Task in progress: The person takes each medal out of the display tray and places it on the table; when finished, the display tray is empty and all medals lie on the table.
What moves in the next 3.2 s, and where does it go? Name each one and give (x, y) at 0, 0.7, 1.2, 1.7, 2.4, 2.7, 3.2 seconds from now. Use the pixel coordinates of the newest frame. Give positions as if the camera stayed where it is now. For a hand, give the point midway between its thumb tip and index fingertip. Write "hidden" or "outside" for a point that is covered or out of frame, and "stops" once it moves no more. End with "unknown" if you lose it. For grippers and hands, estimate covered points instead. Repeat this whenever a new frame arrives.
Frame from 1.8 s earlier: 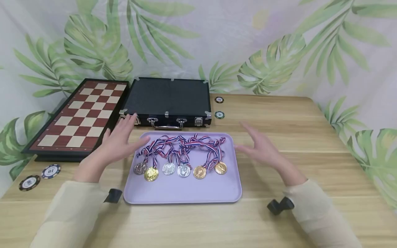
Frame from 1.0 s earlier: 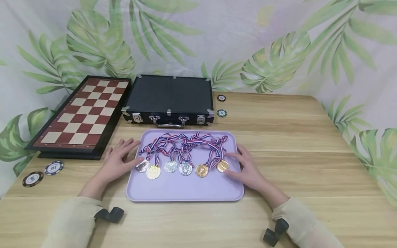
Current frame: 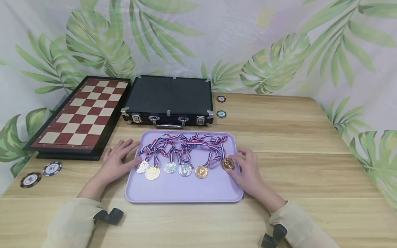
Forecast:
bronze medal with striped ribbon: (228, 164) (232, 160) (276, 120) (294, 88) (291, 36) (288, 28) (282, 15)
right hand: (220, 164) (226, 159) (267, 121) (286, 89) (285, 40) unknown

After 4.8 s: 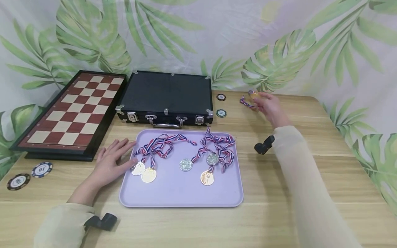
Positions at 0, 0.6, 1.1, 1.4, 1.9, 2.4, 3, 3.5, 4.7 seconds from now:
bronze medal with striped ribbon: (256, 96) (242, 117) (238, 117) stops
silver medal with striped ribbon: (212, 159) (212, 159) (212, 159) (212, 159) (212, 159) (212, 159) (213, 153) (212, 146) (217, 140)
right hand: (248, 97) (235, 116) (233, 117) (231, 116) (234, 118) (211, 167) (206, 155) (203, 147) (206, 143)

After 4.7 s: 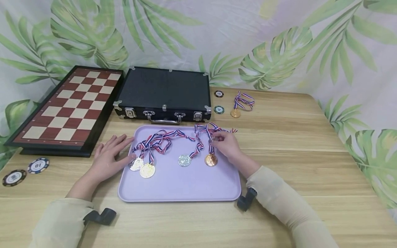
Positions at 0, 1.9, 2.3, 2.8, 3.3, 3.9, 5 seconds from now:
silver medal with striped ribbon: (215, 137) (262, 92) (285, 85) (271, 81) (254, 111) (255, 113) (249, 114)
right hand: (204, 139) (256, 92) (277, 84) (264, 83) (248, 110) (249, 113) (243, 113)

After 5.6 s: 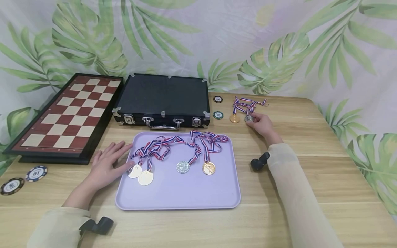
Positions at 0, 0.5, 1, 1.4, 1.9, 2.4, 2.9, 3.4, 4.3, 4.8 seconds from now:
bronze medal with striped ribbon: (208, 168) (208, 168) (208, 168) (208, 168) (209, 167) (209, 167) (211, 165) (259, 125) (301, 82) (272, 92)
right hand: (241, 118) (241, 119) (239, 120) (212, 150) (201, 167) (201, 167) (204, 164) (252, 126) (290, 82) (265, 93)

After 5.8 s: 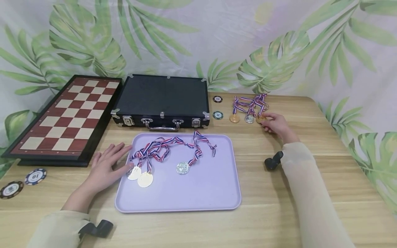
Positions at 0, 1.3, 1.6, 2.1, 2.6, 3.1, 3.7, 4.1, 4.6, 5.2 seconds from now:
silver medal with striped ribbon: (182, 168) (182, 168) (182, 168) (182, 167) (185, 170) (194, 165) (197, 163) (212, 155) (267, 134) (324, 98)
right hand: (254, 119) (233, 124) (196, 154) (176, 166) (174, 171) (186, 163) (188, 162) (205, 155) (259, 133) (314, 96)

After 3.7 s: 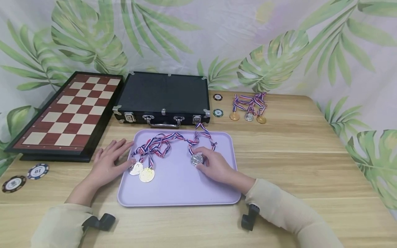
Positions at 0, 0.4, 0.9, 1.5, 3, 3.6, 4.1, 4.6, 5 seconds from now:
silver medal with striped ribbon: (197, 160) (213, 152) (267, 130) (323, 96) (273, 120) stops
right hand: (189, 158) (205, 151) (259, 130) (313, 94) (266, 119) (266, 120) (255, 106) (166, 146) (141, 170)

